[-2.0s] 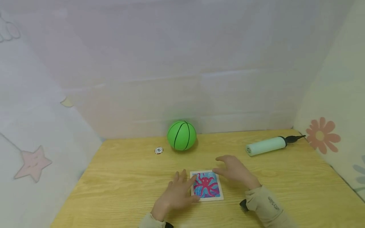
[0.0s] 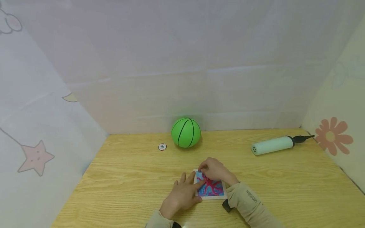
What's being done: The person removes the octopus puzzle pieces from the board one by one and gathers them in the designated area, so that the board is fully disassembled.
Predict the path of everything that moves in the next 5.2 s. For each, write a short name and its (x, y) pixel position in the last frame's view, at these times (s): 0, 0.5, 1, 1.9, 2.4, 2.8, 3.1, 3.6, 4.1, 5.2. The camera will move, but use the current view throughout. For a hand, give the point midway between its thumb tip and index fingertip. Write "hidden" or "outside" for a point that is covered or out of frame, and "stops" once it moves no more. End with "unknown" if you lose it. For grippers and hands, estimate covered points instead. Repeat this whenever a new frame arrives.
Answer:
blue and pink puzzle piece: (200, 175) (200, 175) (199, 174) (203, 171) (219, 166) (232, 165) (234, 168) (234, 169) (233, 169) hidden
right hand: (196, 172) (196, 172) (196, 171) (199, 168) (214, 162) (227, 162) (229, 164) (229, 166) (225, 164) (202, 168)

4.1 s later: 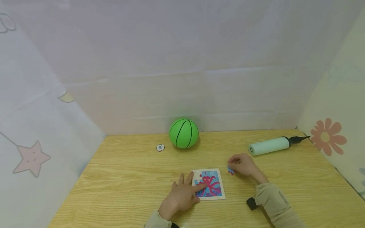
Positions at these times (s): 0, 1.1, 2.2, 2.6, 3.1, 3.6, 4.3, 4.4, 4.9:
blue and pink puzzle piece: (206, 175) (206, 175) (206, 175) (206, 175) (205, 174) (204, 170) (226, 166) (230, 166) (245, 165)
right hand: (223, 165) (200, 169) (200, 171) (200, 170) (201, 173) (202, 169) (223, 165) (227, 164) (242, 163)

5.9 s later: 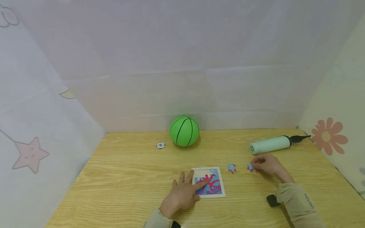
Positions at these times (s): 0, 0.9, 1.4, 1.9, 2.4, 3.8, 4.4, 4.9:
blue and pink puzzle piece: (214, 172) (214, 172) (214, 172) (214, 172) (214, 172) (214, 172) (213, 168) (225, 163)
right hand: (247, 165) (242, 160) (227, 158) (216, 160) (210, 168) (209, 168) (209, 167) (220, 160)

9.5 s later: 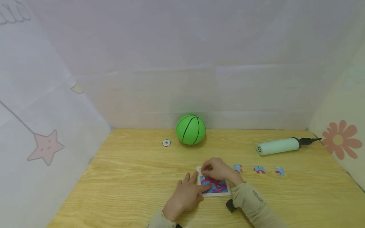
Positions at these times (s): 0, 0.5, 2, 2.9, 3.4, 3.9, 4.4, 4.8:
blue puzzle piece with pink tentacle: (205, 181) (205, 181) (205, 180) (211, 171) (232, 171) (241, 181) (241, 184) (241, 185)
right hand: (197, 173) (200, 175) (199, 176) (205, 168) (225, 167) (234, 176) (234, 182) (235, 182)

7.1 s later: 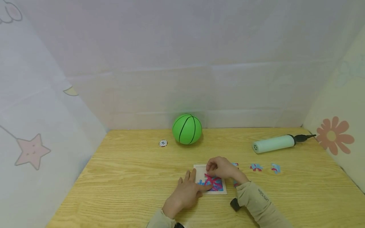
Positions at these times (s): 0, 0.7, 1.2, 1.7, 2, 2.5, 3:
pink octopus-body puzzle piece: (210, 178) (211, 173) (230, 172) (254, 180) (260, 185) stops
right hand: (203, 173) (204, 168) (224, 168) (248, 174) (252, 177) (252, 179) (245, 174)

